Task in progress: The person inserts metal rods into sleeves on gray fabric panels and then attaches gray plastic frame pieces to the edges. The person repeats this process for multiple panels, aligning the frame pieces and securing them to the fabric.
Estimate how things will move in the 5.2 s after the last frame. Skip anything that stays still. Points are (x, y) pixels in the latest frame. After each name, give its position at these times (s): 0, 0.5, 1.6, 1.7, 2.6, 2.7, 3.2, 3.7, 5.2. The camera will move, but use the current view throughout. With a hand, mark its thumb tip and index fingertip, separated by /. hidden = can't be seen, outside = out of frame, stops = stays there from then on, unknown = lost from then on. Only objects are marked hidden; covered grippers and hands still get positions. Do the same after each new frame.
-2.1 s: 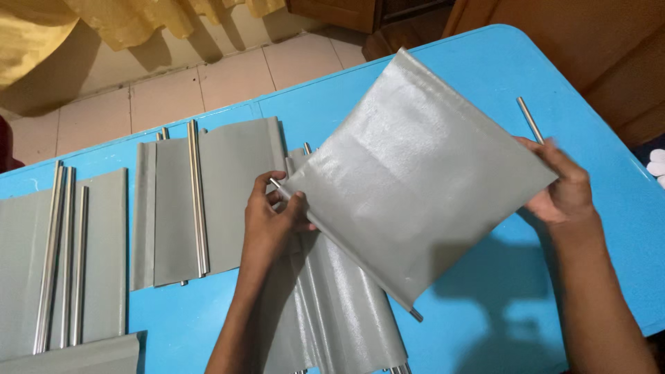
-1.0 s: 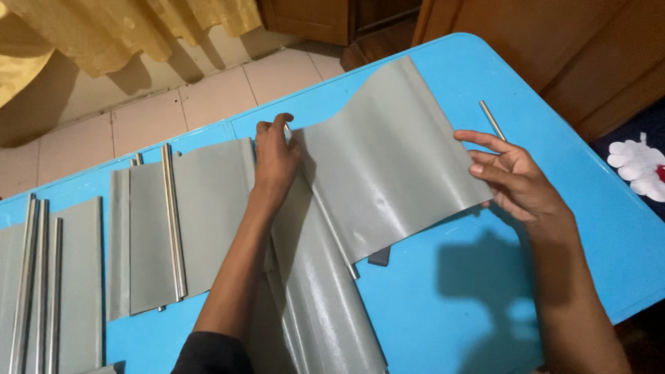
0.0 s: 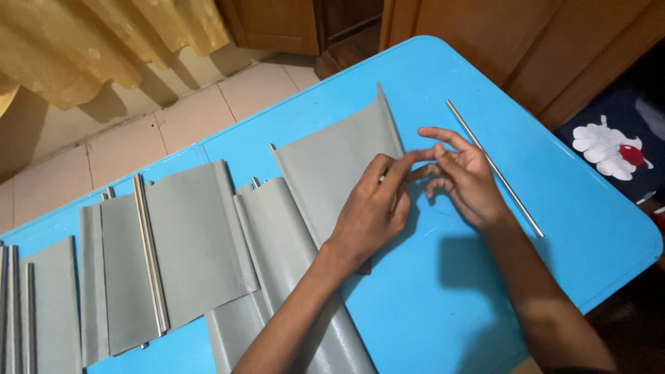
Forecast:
metal rod: (495, 168) (480, 151) (518, 267) (524, 287) (506, 302) (503, 306) (496, 293) (497, 300) (459, 237)
left hand: (402, 192)/(420, 157) (406, 184)/(417, 167) (423, 160)/(437, 149) (423, 160)/(437, 144) (396, 169)/(409, 168) (396, 169)/(409, 169) (402, 176)/(423, 168) (399, 180)/(421, 170) (410, 181)/(424, 176)
right hand: (438, 149)/(422, 136) (466, 149)/(479, 135) (477, 204)/(466, 176) (479, 229)/(466, 200) (472, 255)/(457, 233) (468, 262)/(453, 236) (461, 261)/(450, 231) (458, 252)/(446, 226) (449, 255)/(451, 245)

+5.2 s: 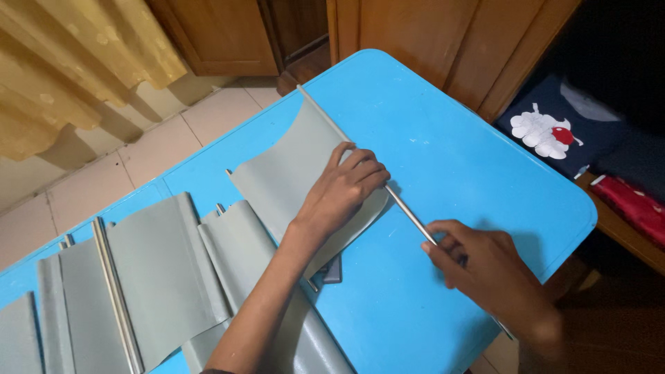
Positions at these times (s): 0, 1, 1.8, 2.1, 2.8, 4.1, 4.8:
gray fabric panel: (301, 171) (319, 181) (325, 181) (324, 181) (328, 183) (347, 198) (363, 197)
metal rod: (421, 226) (412, 207) (390, 177) (381, 158) (380, 161) (399, 161) (413, 163)
left hand: (374, 182)/(385, 176) (399, 206)/(410, 201) (399, 207)/(413, 197) (408, 216)/(415, 207) (402, 218)/(412, 212) (294, 210)/(285, 215) (291, 205)/(278, 204)
right hand: (418, 245)/(420, 236) (419, 236)/(429, 235) (438, 251)/(429, 223) (433, 236)/(428, 219) (422, 242)/(425, 237) (429, 208)/(416, 202) (440, 208)/(446, 196)

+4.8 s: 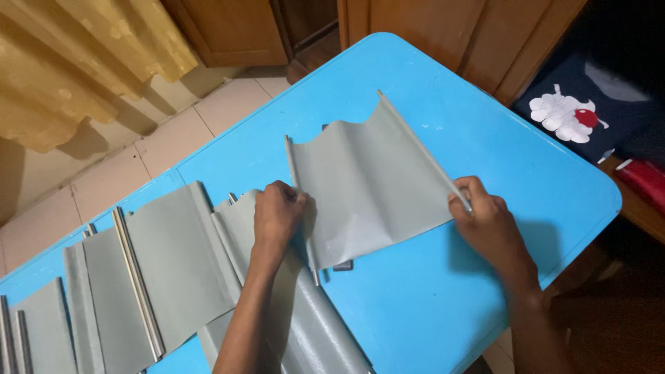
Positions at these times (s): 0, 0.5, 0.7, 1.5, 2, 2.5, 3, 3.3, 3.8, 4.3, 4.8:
gray fabric panel: (374, 187) (418, 186) (424, 188) (457, 179) (460, 177) (439, 183) (423, 200) (421, 203) (410, 201) (378, 247) (375, 246)
metal rod: (424, 151) (467, 139) (469, 140) (491, 134) (491, 134) (468, 141) (420, 137) (421, 144) (421, 156) (405, 226) (393, 216)
dark gray plastic frame piece: hidden (330, 186) (330, 186) (330, 186) (330, 191) (302, 213) (275, 246) (257, 273) (215, 307) (151, 349) (126, 365)
dark gray plastic frame piece: (343, 265) (343, 265) (343, 265) (343, 265) (343, 265) (327, 205) (298, 242) (278, 278) (227, 248) stops
left hand: (303, 196)/(290, 195) (368, 204)/(355, 197) (376, 208)/(367, 200) (390, 220)/(380, 214) (383, 221)/(370, 226) (359, 251)/(336, 229) (328, 264)/(322, 250) (319, 293)/(315, 271) (273, 322)/(263, 293) (233, 353)/(207, 327) (207, 364)/(203, 337)
right hand: (452, 196)/(458, 184) (504, 178)/(508, 169) (497, 177)/(506, 158) (361, 189)/(371, 178) (361, 200)/(367, 183) (350, 202)/(349, 181) (351, 211)/(352, 191) (356, 209)/(353, 181) (333, 216)/(328, 206) (287, 259)/(281, 239) (283, 255)/(274, 240)

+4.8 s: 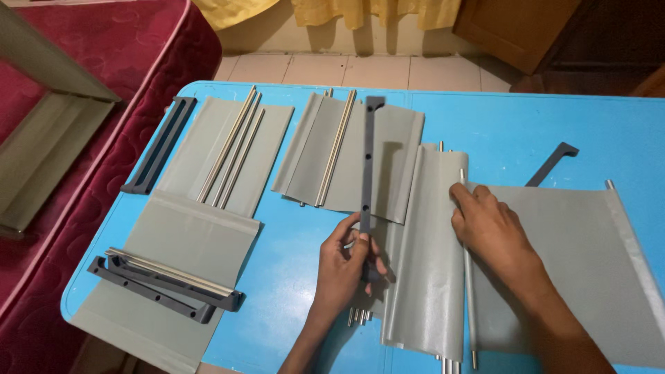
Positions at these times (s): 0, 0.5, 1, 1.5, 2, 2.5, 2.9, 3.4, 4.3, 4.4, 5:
gray fabric panel: (561, 270) (567, 274) (574, 264) (576, 260) (565, 252) (554, 248) (543, 247) (535, 248) (532, 242) stops
metal rod: (639, 260) (638, 251) (643, 270) (637, 253) (615, 229) (592, 221) (585, 218) (583, 214) (571, 202) stops
dark gray plastic frame piece: (368, 187) (387, 179) (403, 183) (422, 145) (433, 87) (451, 109) (468, 108) (481, 128) (470, 139) (476, 139) (486, 146)
left hand: (366, 234)/(367, 215) (361, 223)/(372, 208) (397, 236)/(393, 205) (411, 166)/(431, 155) (431, 124)/(430, 106) (450, 150)/(446, 116) (448, 156)/(449, 127) (454, 166)/(460, 141) (451, 168)/(455, 144) (453, 170)/(458, 146) (458, 175)/(465, 154)
right hand: (461, 211)/(459, 194) (467, 214)/(473, 174) (469, 209)/(490, 160) (477, 207)/(503, 159) (474, 225)/(487, 167) (448, 238)/(451, 200) (441, 238)/(444, 208) (438, 241)/(435, 209) (428, 230)/(436, 218) (427, 226)/(436, 225) (429, 221)/(446, 224)

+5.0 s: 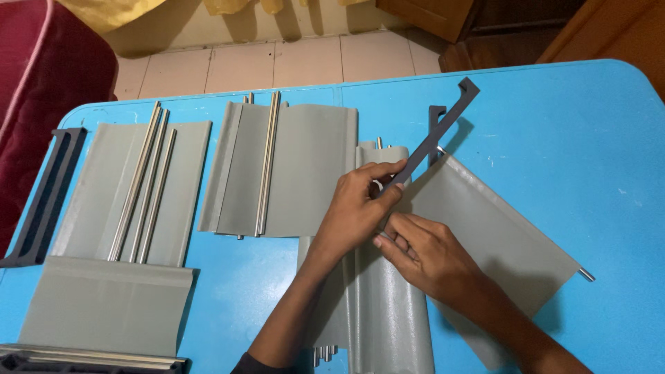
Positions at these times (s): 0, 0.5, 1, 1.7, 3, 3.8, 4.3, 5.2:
gray fabric panel: (480, 255) (479, 257) (471, 253) (481, 259) (480, 305) (483, 303) (487, 303) (493, 318)
metal rod: (514, 213) (517, 209) (527, 213) (570, 198) (516, 219) (559, 216) (568, 220) (600, 256)
dark gray plastic frame piece: (424, 151) (419, 153) (428, 150) (456, 164) (418, 240) (391, 258) (392, 274) (395, 291)
left hand: (399, 188)/(403, 161) (396, 191)/(401, 165) (401, 188)/(399, 162) (403, 224)/(411, 190) (440, 196)/(440, 156) (413, 204)/(431, 159) (433, 191)/(435, 190) (451, 209)/(440, 208)
right hand: (375, 245)/(394, 244) (457, 173)/(466, 162) (475, 167)/(478, 155) (523, 137)/(517, 132) (438, 222)/(445, 195) (467, 203)/(458, 179) (462, 208)/(453, 186) (461, 221)/(466, 214)

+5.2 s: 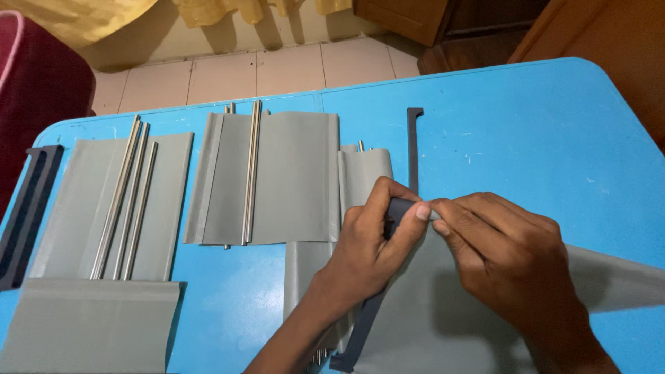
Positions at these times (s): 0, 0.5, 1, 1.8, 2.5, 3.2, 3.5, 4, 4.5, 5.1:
gray fabric panel: (468, 312) (461, 302) (458, 280) (453, 284) (439, 226) (418, 206) (397, 160) (355, 116) (387, 93) (428, 53)
metal rod: (561, 246) (548, 232) (522, 199) (522, 208) (456, 124) (422, 113) (351, 71) (229, 78) (255, 51) outside
dark gray plastic frame piece: (374, 291) (363, 282) (354, 271) (350, 272) (311, 255) (307, 244) (299, 234) (295, 215) (298, 189) (289, 111)
left hand: (424, 207)/(415, 208) (410, 190)/(399, 199) (379, 170)/(371, 188) (391, 177)/(375, 193) (288, 135)/(288, 156) (258, 138)/(282, 151) (206, 145)/(240, 150) (167, 174)/(202, 163) (205, 151)/(228, 145) (318, 149)/(344, 135)
right hand: (435, 219)/(439, 213) (434, 222)/(442, 199) (460, 200)/(478, 197) (458, 206)/(472, 198) (605, 116)/(615, 79) (539, 129)/(578, 76) (502, 151)/(531, 104) (416, 204)/(420, 216) (415, 186)/(411, 187) (434, 151)/(422, 150)

